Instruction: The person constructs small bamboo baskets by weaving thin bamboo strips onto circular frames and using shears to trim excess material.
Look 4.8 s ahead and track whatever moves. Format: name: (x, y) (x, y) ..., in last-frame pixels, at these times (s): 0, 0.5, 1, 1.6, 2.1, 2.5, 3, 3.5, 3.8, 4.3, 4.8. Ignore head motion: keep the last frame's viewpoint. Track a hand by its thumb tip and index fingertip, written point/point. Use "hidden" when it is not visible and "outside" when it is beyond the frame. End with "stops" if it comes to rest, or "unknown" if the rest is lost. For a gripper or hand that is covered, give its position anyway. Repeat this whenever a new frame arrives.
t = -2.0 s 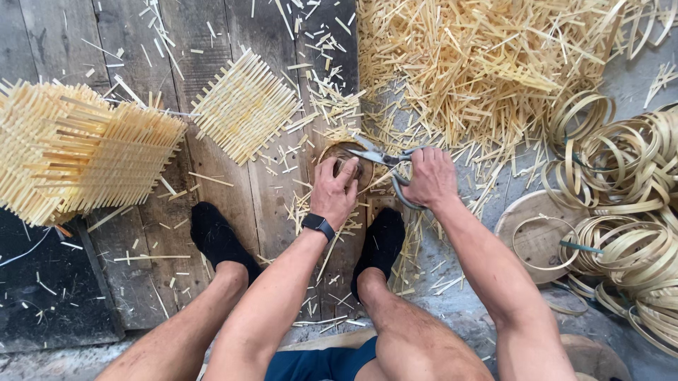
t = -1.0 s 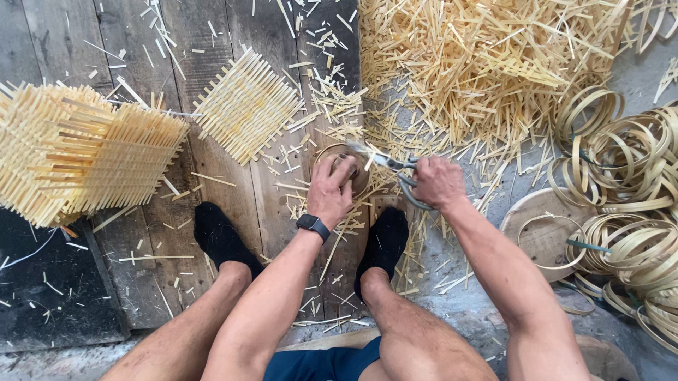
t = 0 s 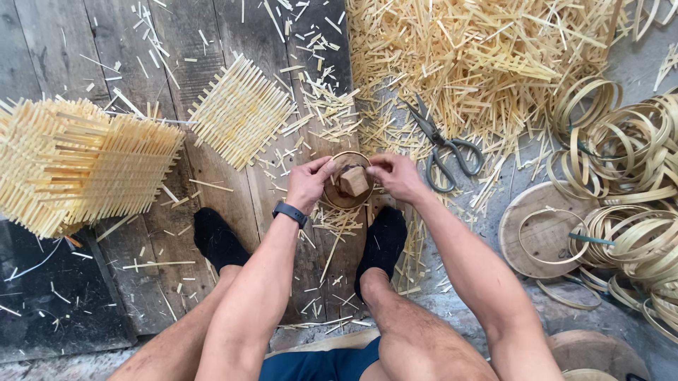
round wooden mold with block handle: (350, 183) (350, 183) (337, 180) (350, 195) (387, 200) (338, 192) (335, 197) (357, 186) hidden hidden hidden
small round bamboo basket: (349, 181) (348, 185) (334, 185) (328, 197) (269, 72) hidden hidden hidden hidden hidden hidden
woven bamboo mat: (242, 111) (242, 111) (242, 111) (242, 111) (242, 111) (246, 125) (261, 159) (293, 171) (323, 172) (327, 174) (326, 166)
left hand: (332, 165)/(330, 159) (326, 163)/(325, 162) (324, 191)/(330, 192) (325, 173)/(330, 169) (263, 97)/(266, 102) (253, 140)/(204, 109) (251, 158)/(225, 141) (277, 157)/(270, 144) (310, 156)/(285, 122) (297, 184)/(292, 172) (291, 178)/(280, 162)
right hand: (373, 169)/(374, 161) (366, 168)/(367, 172) (360, 188)/(363, 193) (342, 199)/(356, 192) (399, 203)/(393, 206) (349, 211)/(349, 188) (348, 220)/(363, 184) (358, 169)/(351, 164) (351, 180)/(354, 168) (351, 186)/(353, 169) (506, 190)/(513, 187)

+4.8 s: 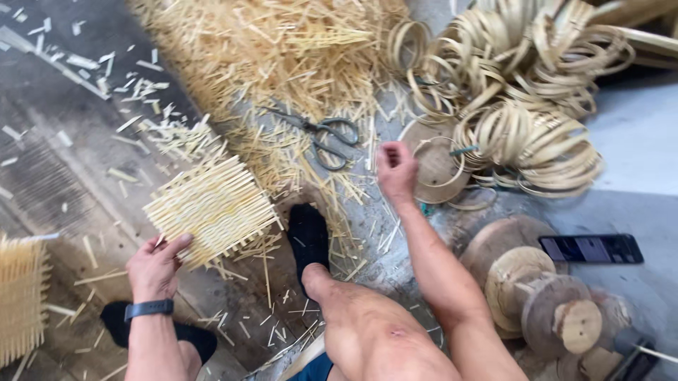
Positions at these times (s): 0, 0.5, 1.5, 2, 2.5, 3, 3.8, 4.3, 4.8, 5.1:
woven bamboo mat: (212, 211) (230, 201) stops
thin bamboo ring: (438, 162) (404, 181) outside outside (146, 380) (151, 332) (204, 210) (213, 200) (215, 199) (221, 203)
left hand: (186, 237)/(172, 228) (133, 241)/(88, 244) (156, 343)/(163, 322) (22, 346)/outside outside/(72, 355) (60, 296)/(86, 320) (169, 219)/(170, 221) (188, 212)/(179, 209) (193, 213)/(187, 210) (198, 214)/(191, 213)
right hand: (378, 155)/(381, 150) (392, 190)/(393, 191) (191, 321)/(179, 308) (140, 375)/(130, 370) (107, 332)/(111, 314) (169, 241)/(192, 270) (231, 187)/(233, 181) (237, 182)/(236, 172) (239, 181)/(240, 173) (243, 184)/(244, 177)

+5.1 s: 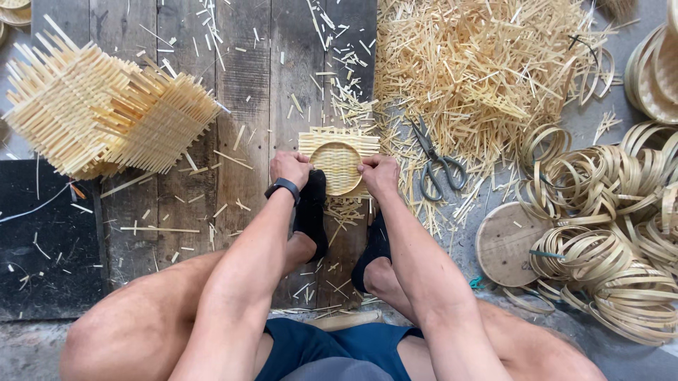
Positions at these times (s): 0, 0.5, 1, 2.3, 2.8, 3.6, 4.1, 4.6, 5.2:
large metal shears: (433, 158) (433, 158) (433, 158) (433, 158) (410, 185) (374, 172) (382, 178) (376, 176) (362, 174)
woven bamboo mat: (338, 163) (338, 163) (340, 167) (320, 159) (320, 162) (323, 168) (326, 172) (321, 170) (314, 173)
left hand: (310, 165)/(306, 161) (307, 166)/(304, 164) (332, 134)/(332, 134) (331, 189)/(337, 185) (338, 167)/(334, 136) (336, 169)/(340, 143) (342, 171)/(331, 144) (338, 177)/(343, 150) (334, 175)/(341, 152)
right hand: (360, 165)/(363, 161) (359, 162)/(363, 156) (325, 186)/(324, 194) (455, 183)/(464, 178) (414, 204)/(420, 197) (384, 178)/(402, 163) (394, 176)/(407, 174) (391, 179)/(406, 173) (384, 177)/(396, 174)

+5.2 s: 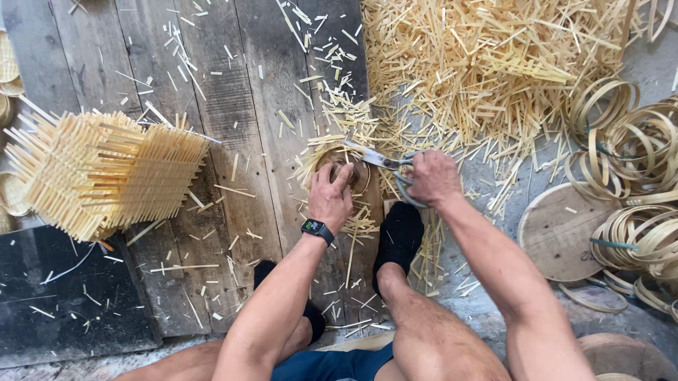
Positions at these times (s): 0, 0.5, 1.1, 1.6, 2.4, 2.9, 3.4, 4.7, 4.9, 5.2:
large metal shears: (390, 163) (397, 167) (399, 167) (404, 172) (386, 168) (388, 165) (393, 171) (443, 151) stops
round wooden mold with block handle: (343, 171) (344, 176) (346, 177) (350, 183) (343, 179) (350, 184) (350, 192) (355, 195) stops
woven bamboo mat: (339, 168) (340, 173) (343, 174) (347, 180) (343, 180) (350, 185) (349, 192) (354, 193) stops
left hand: (347, 188)/(350, 163) (344, 192)/(341, 163) (350, 191)/(339, 165) (345, 194)/(347, 167) (355, 196)/(354, 169) (349, 201)/(355, 173) (339, 203)/(357, 186) (346, 162)/(342, 163) (342, 162)/(337, 162) (332, 196)/(331, 195)
right hand: (410, 173)/(424, 168) (421, 171)/(431, 169) (416, 174)/(431, 169) (422, 175)/(435, 170) (408, 179)/(418, 167) (409, 176)/(422, 166) (408, 181)/(429, 171) (372, 180)/(374, 178) (373, 180)/(377, 179) (377, 193)/(381, 193)

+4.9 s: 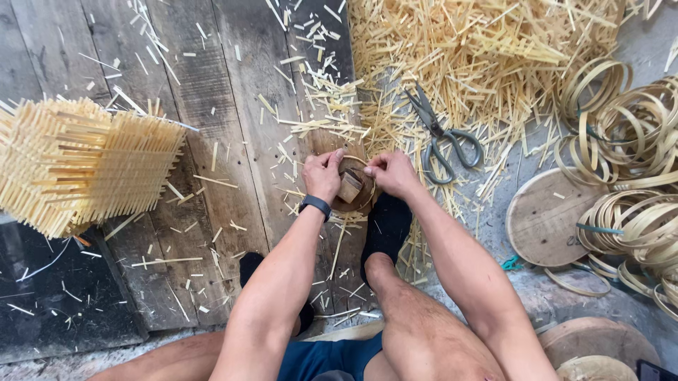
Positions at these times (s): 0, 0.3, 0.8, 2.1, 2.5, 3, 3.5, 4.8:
round wooden mold with block handle: (351, 184) (351, 185) (345, 172) (372, 194) (352, 188) (332, 192) (333, 193) hidden
woven bamboo mat: (350, 183) (351, 185) (345, 174) (328, 186) hidden hidden hidden hidden
woven bamboo mat: hidden hidden hidden (146, 169) (146, 169) (139, 157) (206, 105) (337, 167)
woven bamboo mat with ragged edge: hidden hidden hidden hidden hidden (122, 158) (189, 94) (220, 82)
left hand: (336, 151)/(331, 151) (326, 186)/(326, 185) (325, 189)/(328, 184) (299, 176)/(301, 179) (337, 160)/(334, 165) (122, 180)/(55, 200) (165, 112)/(81, 80) (318, 215)/(307, 189)
right hand: (368, 169)/(372, 168) (373, 183)/(377, 182) (368, 183)/(369, 183) (388, 192)/(382, 199) (375, 193)/(359, 185) (348, 195)/(346, 186) (351, 195)/(349, 185) (359, 172)/(361, 161)

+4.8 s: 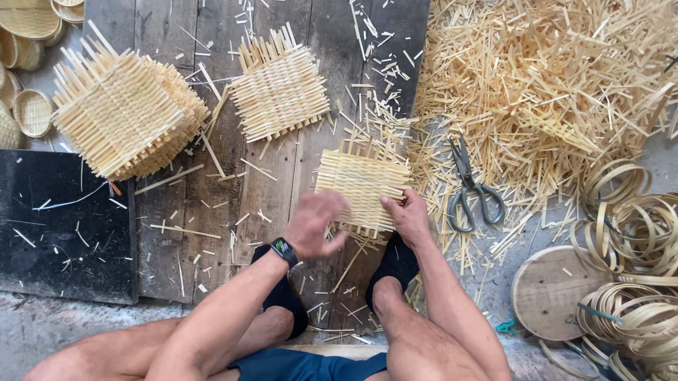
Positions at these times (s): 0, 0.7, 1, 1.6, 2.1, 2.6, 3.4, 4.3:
thin bamboo ring: hidden hidden hidden (537, 249) (459, 272) (379, 379) (353, 283) (361, 190)
left hand: (338, 226)/(337, 199) (328, 193)/(324, 179) (308, 176)/(299, 165) (271, 157)/(261, 150) (431, 223)/(445, 228) (351, 255)/(374, 315) (324, 228)/(331, 242) (330, 184)/(328, 183)
right hand: (382, 199)/(386, 191) (384, 190)/(395, 182) (525, 200)/(550, 200) (510, 267)/(510, 263) (483, 338)/(487, 322) (369, 339)/(362, 336) (425, 261)/(398, 267) (390, 191)/(395, 185)

